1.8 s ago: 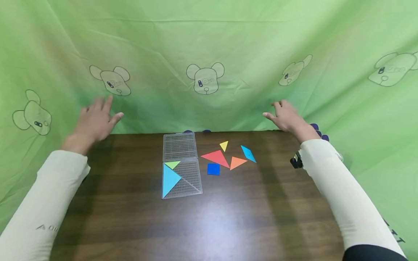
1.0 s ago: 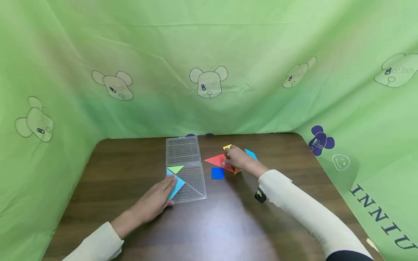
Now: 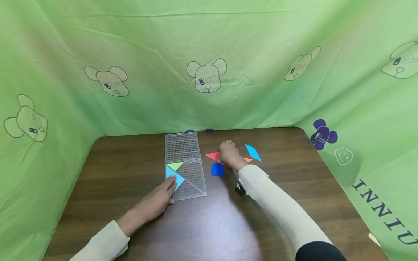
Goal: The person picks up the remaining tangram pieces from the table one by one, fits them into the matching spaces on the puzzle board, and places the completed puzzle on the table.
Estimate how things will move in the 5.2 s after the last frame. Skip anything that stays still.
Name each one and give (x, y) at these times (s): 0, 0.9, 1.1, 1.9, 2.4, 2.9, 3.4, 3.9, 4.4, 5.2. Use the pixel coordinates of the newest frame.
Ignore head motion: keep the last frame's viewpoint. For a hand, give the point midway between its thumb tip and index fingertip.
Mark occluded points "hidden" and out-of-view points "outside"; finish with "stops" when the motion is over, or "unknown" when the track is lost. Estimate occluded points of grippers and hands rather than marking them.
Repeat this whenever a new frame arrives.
large red tangram triangle: (216, 157) (220, 154) (224, 150) (218, 146) (209, 157) (202, 166) (195, 173) (190, 181) (188, 186) (187, 189)
right hand: (223, 155) (226, 155) (227, 149) (220, 144) (214, 153) (207, 162) (200, 169) (194, 176) (192, 181) (191, 187)

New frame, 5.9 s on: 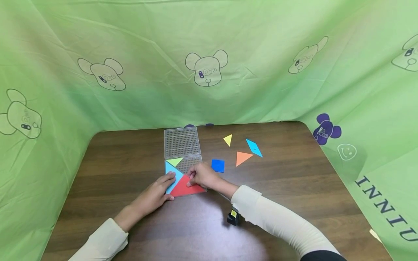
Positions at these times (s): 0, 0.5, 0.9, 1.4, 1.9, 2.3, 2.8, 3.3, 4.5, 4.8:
right hand: (190, 183) (189, 183) (189, 182) (189, 180) (189, 180) (189, 180) (189, 180) (190, 181) (257, 143) (256, 145)

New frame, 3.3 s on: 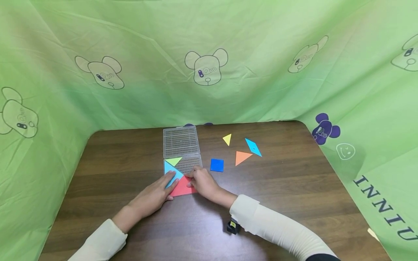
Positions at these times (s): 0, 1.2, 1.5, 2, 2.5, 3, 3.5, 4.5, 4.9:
light blue tangram parallelogram: (253, 147) (253, 148) (253, 148) (254, 146) (256, 140) (242, 135) (231, 136) (215, 141) (210, 145)
right hand: (189, 180) (256, 143) (256, 145) (256, 145) (258, 133) (248, 127) (237, 127) (219, 132) (213, 133)

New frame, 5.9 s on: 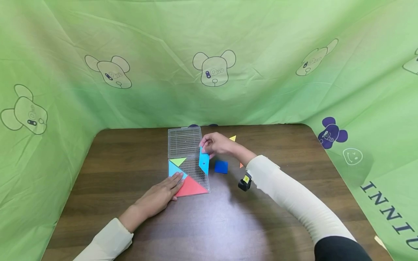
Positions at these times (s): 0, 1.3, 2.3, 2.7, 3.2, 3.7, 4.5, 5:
light blue tangram parallelogram: (204, 161) (203, 176) stops
right hand: (205, 150) (204, 168) (202, 170) stops

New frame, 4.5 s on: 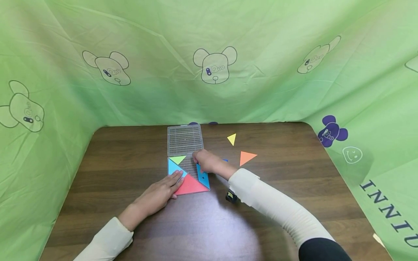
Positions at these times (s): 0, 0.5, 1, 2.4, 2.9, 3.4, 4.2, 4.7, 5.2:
dark blue tangram square: (225, 161) (225, 161) (225, 161) (225, 161) (225, 165) (223, 164) (220, 156) (215, 152) (212, 151)
right hand: (203, 168) (202, 170) (201, 172) (225, 159) (223, 164) (223, 164) (223, 149) (217, 145) (213, 143)

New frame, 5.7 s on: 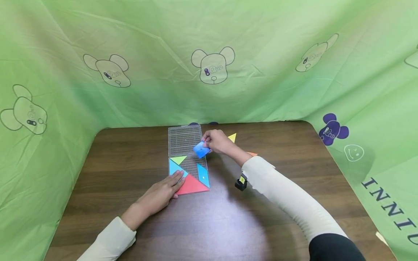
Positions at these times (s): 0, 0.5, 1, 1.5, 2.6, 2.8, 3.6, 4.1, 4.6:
dark blue tangram square: (201, 149) (197, 151) (192, 154) (189, 160) (187, 164) stops
right hand: (207, 144) (201, 145) (196, 149) (193, 153) (190, 158) stops

